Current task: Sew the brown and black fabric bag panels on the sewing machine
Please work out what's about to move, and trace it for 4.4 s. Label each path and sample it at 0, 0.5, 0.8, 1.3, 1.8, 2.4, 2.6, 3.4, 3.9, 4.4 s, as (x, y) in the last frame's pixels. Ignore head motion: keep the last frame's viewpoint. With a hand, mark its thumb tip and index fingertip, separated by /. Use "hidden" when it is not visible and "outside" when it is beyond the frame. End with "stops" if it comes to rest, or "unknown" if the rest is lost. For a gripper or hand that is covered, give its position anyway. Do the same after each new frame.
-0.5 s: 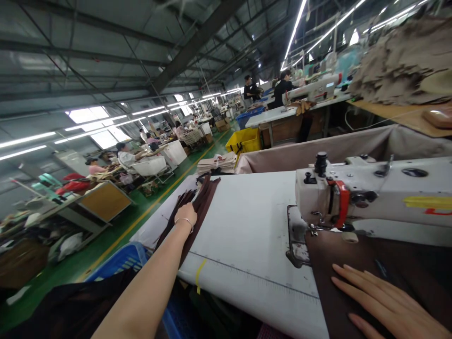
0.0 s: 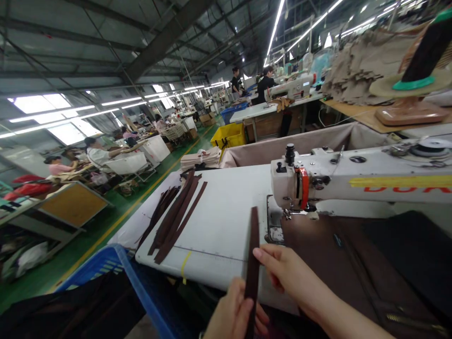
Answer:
brown and black zippered fabric panel: (360, 264) (360, 264) (360, 264) (373, 252) (364, 252) (346, 237) (343, 235) (345, 236) (349, 269) (347, 271)
brown fabric strip: (253, 268) (273, 267) (269, 282) (271, 249) (287, 257) (291, 253) stops
right hand: (254, 252)/(253, 263) (262, 273)/(261, 296) (264, 309)/outside (299, 242)/(292, 230) (307, 255)/(295, 233) (306, 251)/(291, 230) (306, 250)/(290, 231) (306, 245)/(294, 222) (301, 232)/(296, 217) (303, 231)/(298, 219)

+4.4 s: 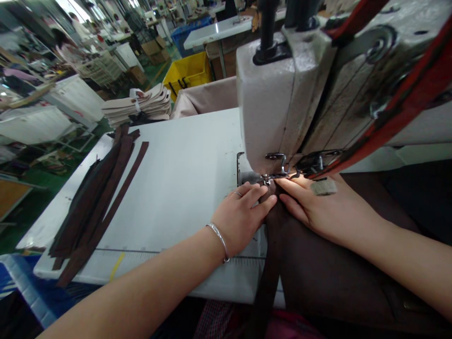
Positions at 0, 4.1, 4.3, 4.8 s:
brown and black zippered fabric panel: (357, 264) (422, 274) (406, 275) (384, 269)
brown fabric strip: (273, 250) outside (259, 259) (263, 249)
left hand: (267, 213)/(277, 200) (292, 335)/(305, 307) (279, 286)/(281, 287) (279, 272)/(269, 291)

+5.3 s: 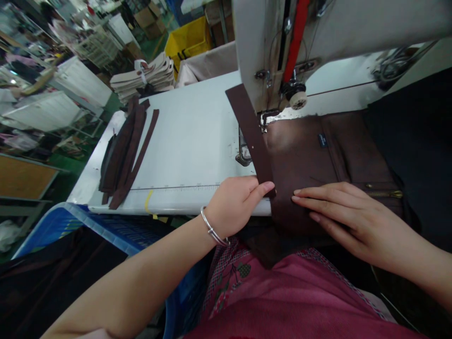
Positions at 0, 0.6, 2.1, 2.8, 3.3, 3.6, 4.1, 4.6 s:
brown and black zippered fabric panel: (343, 165) (338, 158) (329, 154) (300, 166) (294, 167) (291, 170) (294, 166) (288, 149)
brown fabric strip: (263, 169) (270, 199) (267, 199) (265, 167) (260, 164) (258, 153) (269, 180) (267, 160)
left hand: (274, 183)/(263, 199) (271, 187)/(276, 171) (264, 220)/(264, 214) (252, 172)/(262, 164) (263, 178)/(267, 179) (263, 169)/(265, 179) (266, 200)/(276, 185) (265, 177)/(273, 164)
right hand: (319, 217)/(297, 200) (299, 218)/(276, 200) (290, 217)/(266, 199) (292, 210)/(267, 202) (293, 210)/(271, 200) (294, 212)/(271, 200) (299, 216)/(276, 207) (295, 184)/(276, 181)

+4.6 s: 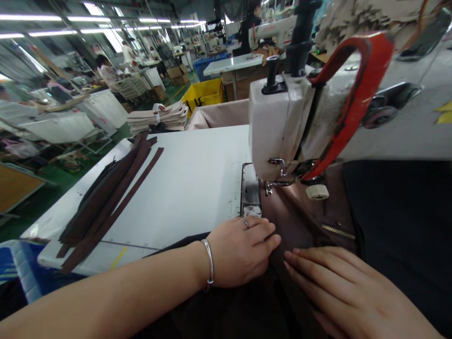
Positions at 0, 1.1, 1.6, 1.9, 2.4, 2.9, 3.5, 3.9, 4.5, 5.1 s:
brown and black zippered fabric panel: (300, 231) (271, 247) (268, 251) (268, 252) (266, 254) (263, 252) (263, 252) (274, 253) (255, 248) (246, 232)
brown fabric strip: (274, 235) (268, 201) (260, 204) (264, 203) (270, 200) (274, 197) (273, 199) (273, 213) (269, 203) (265, 205)
left hand: (272, 260)/(281, 240) (271, 224)/(272, 219) (267, 209)/(266, 222) (271, 212)/(265, 228) (275, 210)/(267, 224) (278, 209)/(268, 223) (276, 208)/(270, 222) (270, 237)/(278, 223) (267, 218)/(272, 209) (214, 222)/(215, 192)
right hand: (316, 294)/(287, 272) (293, 231)/(277, 220) (294, 236)/(285, 239) (297, 239)/(285, 242) (297, 239)/(285, 240) (296, 239)/(285, 241) (297, 238)/(286, 241) (295, 240)/(280, 233) (298, 214)/(277, 213) (287, 213)/(268, 209)

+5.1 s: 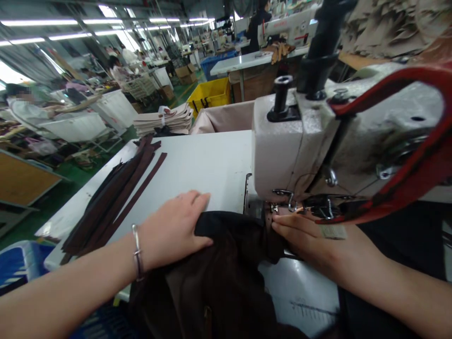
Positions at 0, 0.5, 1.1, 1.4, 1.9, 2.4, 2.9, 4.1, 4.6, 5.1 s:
brown and black zippered fabric panel: (247, 254) (266, 267) (263, 279) (260, 275) (253, 269) stops
brown fabric strip: (269, 224) (273, 222) (272, 225) (269, 224) (270, 215) (268, 209) (273, 207) (275, 210) (268, 207) (272, 209)
left hand: (214, 239)/(216, 205) (231, 175)/(243, 168) (259, 236)/(256, 236) (250, 230)/(260, 207) (270, 225)/(265, 220) (258, 217)/(259, 211) (268, 223)/(274, 217) (269, 216)/(268, 221) (276, 215)/(261, 228) (279, 216)/(261, 225)
right hand: (293, 236)/(272, 230) (283, 236)/(273, 227) (288, 236)/(284, 237) (289, 241)/(279, 238) (285, 233)/(276, 223) (293, 223)/(274, 216) (289, 219)/(280, 213) (295, 240)/(274, 233) (295, 245)/(276, 238) (292, 249)/(270, 237)

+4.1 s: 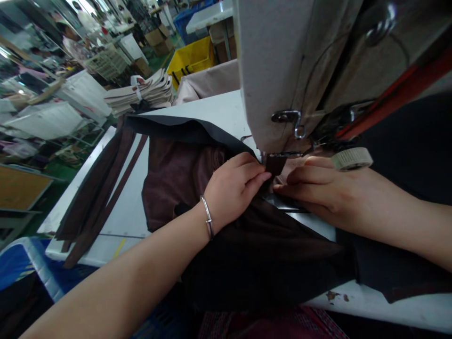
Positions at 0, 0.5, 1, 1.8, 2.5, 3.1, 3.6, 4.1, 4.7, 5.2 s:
brown and black zippered fabric panel: (254, 226) (254, 226) (251, 228) (259, 233) (263, 234) (259, 228) (259, 225) (258, 224) (260, 220) (254, 207)
brown fabric strip: (274, 167) (266, 164) (271, 166) (273, 182) (275, 185) (274, 185) (274, 183) (273, 183) (271, 188) (277, 178)
left hand: (269, 173)/(267, 180) (276, 171)/(260, 188) (280, 172)/(260, 185) (277, 189)/(273, 189) (270, 196)/(277, 190) (271, 193)/(276, 189) (269, 187)/(275, 184) (267, 186)/(273, 184) (258, 175)/(268, 174) (254, 154)/(269, 149)
right hand: (298, 193)/(275, 190) (298, 198)/(277, 195) (295, 202)/(271, 195) (294, 201)/(284, 186) (297, 203)/(284, 203) (305, 195)/(280, 188) (302, 187)/(280, 182) (301, 184)/(278, 181) (320, 193)/(290, 184) unknown

